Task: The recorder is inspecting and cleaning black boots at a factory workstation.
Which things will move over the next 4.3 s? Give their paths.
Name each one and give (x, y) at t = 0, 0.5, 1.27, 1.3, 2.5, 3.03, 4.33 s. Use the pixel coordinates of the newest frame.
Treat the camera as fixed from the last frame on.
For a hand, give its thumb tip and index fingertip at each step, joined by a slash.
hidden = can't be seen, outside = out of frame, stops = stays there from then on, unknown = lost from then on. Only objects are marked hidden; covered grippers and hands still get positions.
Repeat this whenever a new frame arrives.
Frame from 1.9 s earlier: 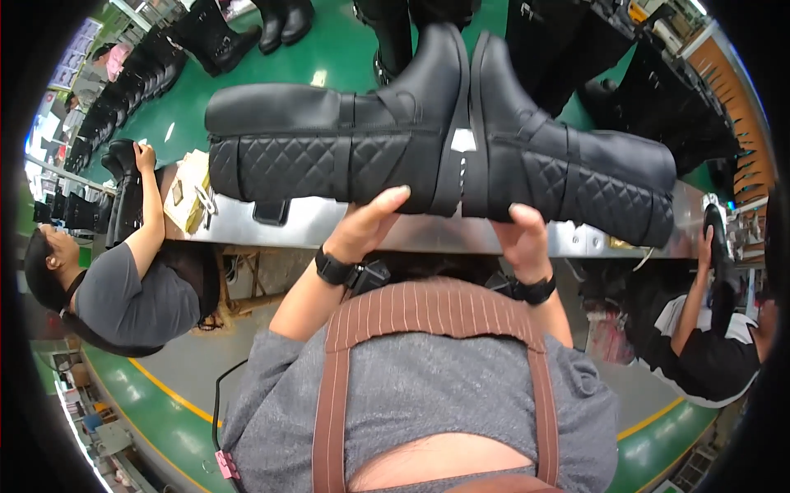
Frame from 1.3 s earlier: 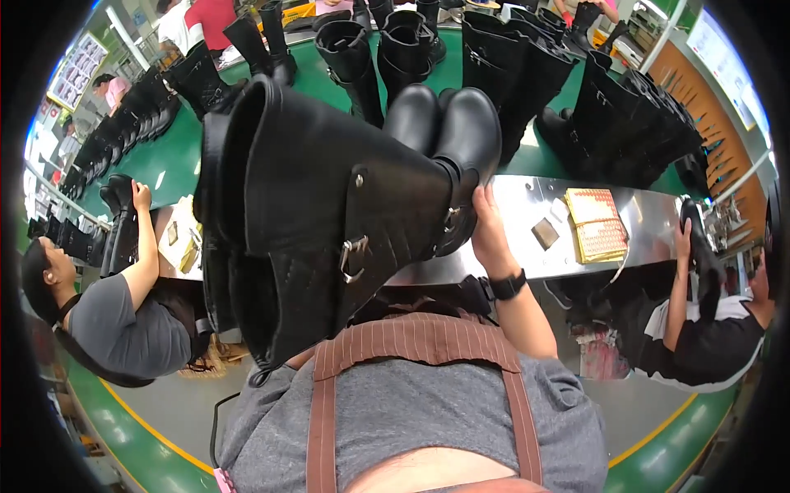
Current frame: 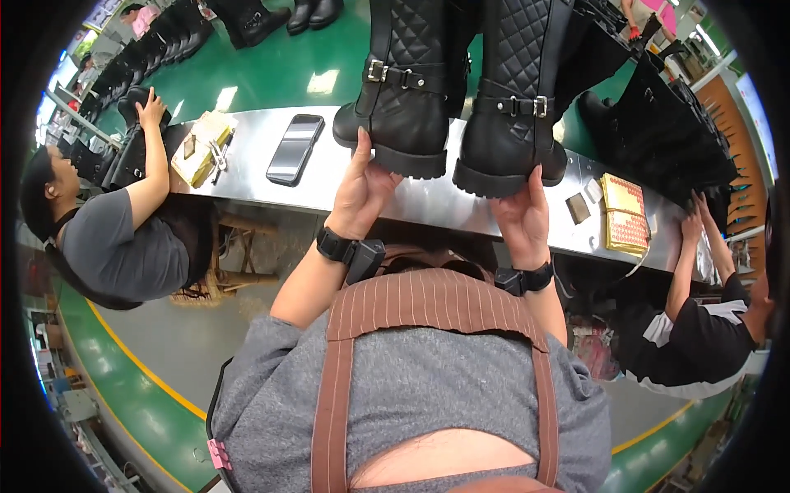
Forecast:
black quilted tall boot: (410, 43) (415, 53) (423, 52) (423, 53) (426, 72) (422, 50) (424, 68)
black quilted tall boot: (518, 68) (516, 73) (524, 71) (524, 72) (533, 97) (533, 97) (545, 93)
left hand: (358, 131)/(385, 121) (363, 132)/(382, 123) (375, 147)/(381, 131) (375, 148)/(382, 132) outside outside (396, 10)/outside
right hand: (540, 168)/(515, 154) (539, 164)/(509, 150) (529, 184)/(509, 164) (529, 184)/(509, 165) (617, 128)/(622, 113) (594, 40)/(581, 10) (602, 93)/(601, 67)

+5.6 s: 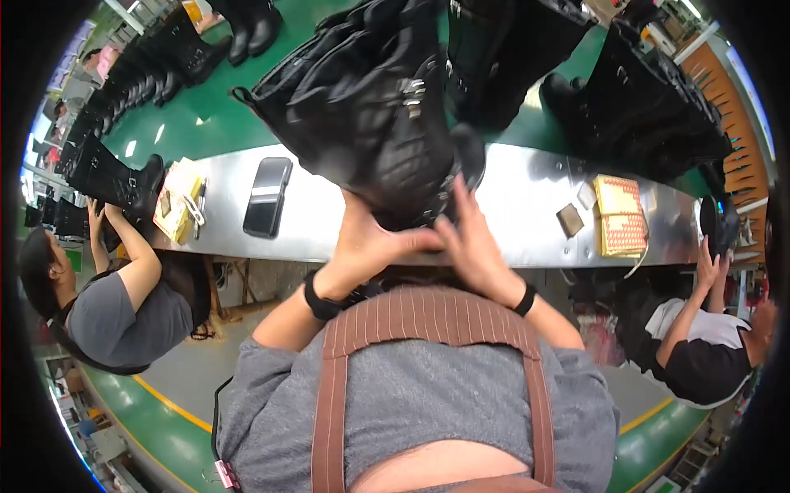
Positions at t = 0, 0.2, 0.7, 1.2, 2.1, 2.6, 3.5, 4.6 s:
black quilted tall boot: (327, 105) (346, 60) (433, 168) (317, 42) (305, 2) outside stops
black quilted tall boot: (395, 136) (385, 130) (487, 110) (366, 76) outside outside stops
pair of black buckled boots: (475, 55) (475, 55) (475, 55) (475, 55) (475, 55) (475, 55) (450, 23) (244, 60)
left hand: (426, 235)/(369, 152) (387, 166)/(367, 143) (416, 198)/(412, 144) (281, 172)/(280, 153) (306, 170)/(318, 164) (326, 165)/(334, 164) (509, 108)/(469, 64) (257, 76)/(239, 89)
right hand: (443, 228)/(465, 180) (445, 244)/(453, 189) (505, 158)/(489, 90) outside outside (394, 117)/(408, 100) (482, 236)/(493, 250) (488, 210)/(498, 210)

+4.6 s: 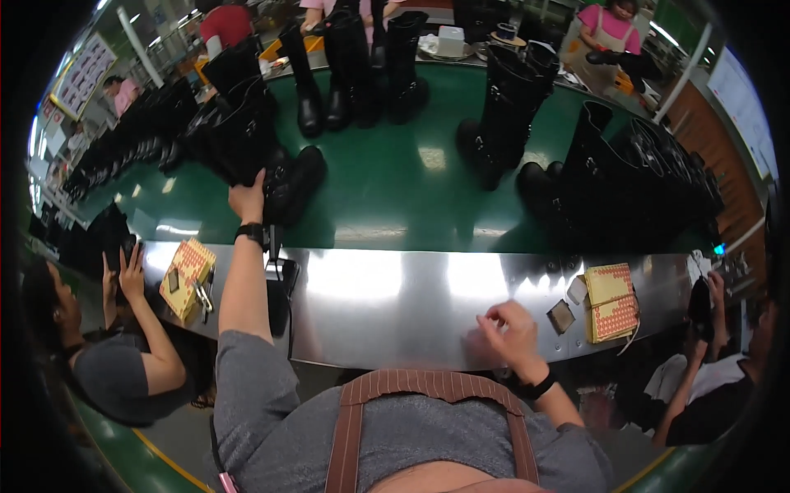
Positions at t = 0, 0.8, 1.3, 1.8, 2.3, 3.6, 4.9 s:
pair of black buckled boots: (253, 154) (228, 219) stops
black quilted tall boot: (500, 117) (494, 120) (468, 258) (462, 272) (467, 291) (447, 289) (445, 298)
black quilted tall boot: (531, 92) (521, 106) (537, 212) (561, 257) stops
left hand: (265, 170)/(247, 178) (255, 201)/(242, 196) (487, 320)/(413, 225) (458, 327)/(404, 249) (461, 340)/(402, 253) (440, 338)/(375, 256) (434, 344)/(380, 269)
right hand: (481, 319)/(490, 317) (514, 91)/(529, 84) (514, 279)/(532, 251) (598, 260)/(595, 220) (525, 250)/(531, 222) (529, 259)/(521, 249) (523, 236)/(519, 232)

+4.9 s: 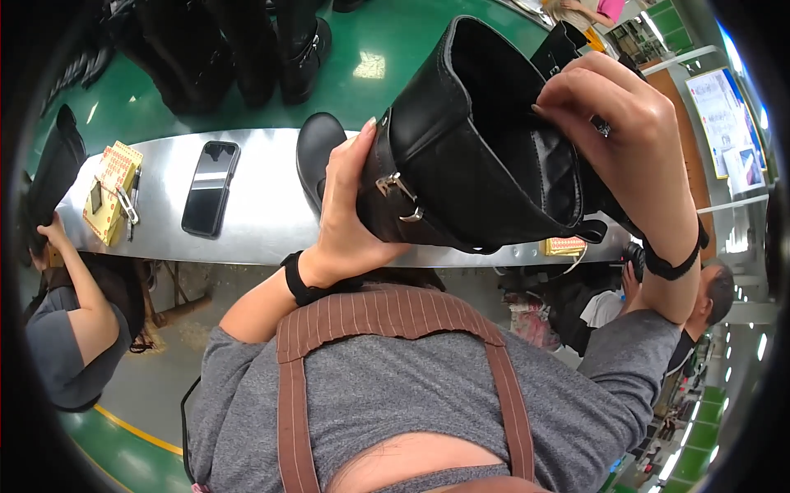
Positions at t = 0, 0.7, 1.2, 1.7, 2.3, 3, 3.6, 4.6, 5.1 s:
black quilted tall boot: (444, 166) (425, 150) (367, 139) (327, 117) (330, 107) (312, 143) (296, 140) (507, 231) (395, 66)
black quilted tall boot: (596, 185) (596, 185) (596, 185) (526, 154) (531, 179) (520, 184) (524, 184) (472, 114) (506, 109)
left hand: (413, 228)/(367, 127) (411, 216)/(342, 123) (378, 216)/(368, 166) (366, 199)/(350, 170) (367, 203)/(337, 157) (374, 177)/(386, 155) (369, 188)/(383, 165) (367, 137)/(383, 125) (323, 137)/(361, 127)
right hand: (555, 107)/(559, 99) (661, 61)/(659, 37) (628, 152)/(631, 143) (463, 201)/(466, 192) (459, 226)/(466, 204) (488, 202)/(463, 182) (468, 215)/(447, 193) (472, 169)/(442, 155) (485, 174)/(451, 156)

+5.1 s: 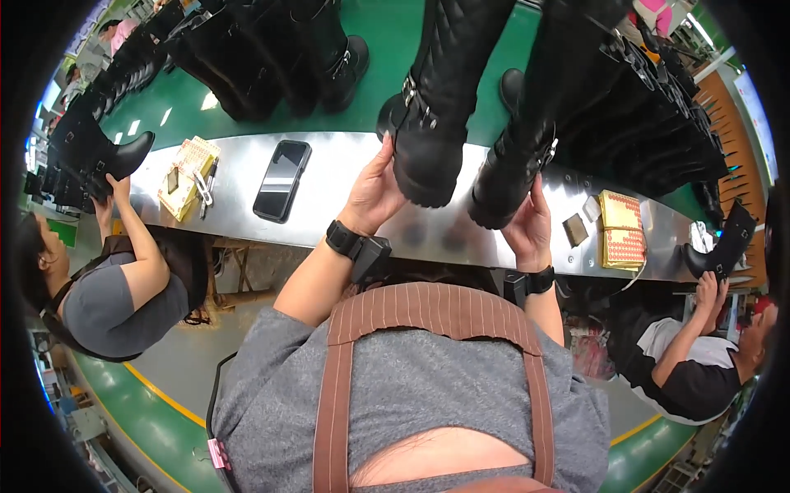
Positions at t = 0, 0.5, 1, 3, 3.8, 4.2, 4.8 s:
black quilted tall boot: (444, 74) (426, 69) (426, 60) (426, 101) stops
black quilted tall boot: (543, 105) (527, 92) (524, 81) (479, 124) (474, 124) stops
small brown cleaning block: (575, 230) (575, 230) (575, 230) (574, 208) (523, 181) (528, 184) (536, 171)
left hand: (384, 137)/(419, 130) (373, 140)/(395, 130) (373, 151)/(391, 137) (384, 155)/(440, 155) stops
right hand: (537, 176)/(505, 159) (545, 173)/(517, 158) (537, 179)/(510, 161) (565, 209)/(574, 202) (500, 182)/(509, 169) (506, 180)/(507, 169) (508, 172)/(519, 167)

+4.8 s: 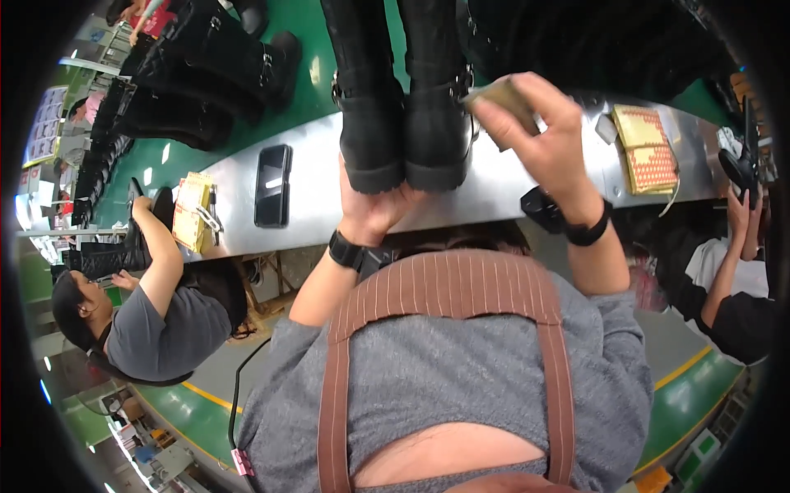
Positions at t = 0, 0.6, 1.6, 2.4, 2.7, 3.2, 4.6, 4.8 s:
black quilted tall boot: (364, 68) (371, 49) (363, 70) (315, 60) (310, 62) (277, 54) (346, 87) (271, 106)
black quilted tall boot: (434, 68) (444, 39) (449, 60) (457, 21) (454, 21) outside (432, 76) (326, 60)
small brown cleaning block: (500, 106) (573, 158) stops
left hand: (350, 133)/(402, 113) (350, 143)/(401, 123) (335, 147)/(376, 126) (312, 146)/(341, 121) (312, 155)/(331, 128) (301, 178)/(316, 144) (307, 174)/(345, 148) (291, 161)/(329, 137)
right hand: (476, 115)/(490, 104) (560, 137)/(570, 118) (483, 120)/(432, 127) (512, 116)/(486, 108) (510, 116)/(482, 110) (489, 129)/(463, 111) outside/(115, 16) (208, 26)/(125, 27)

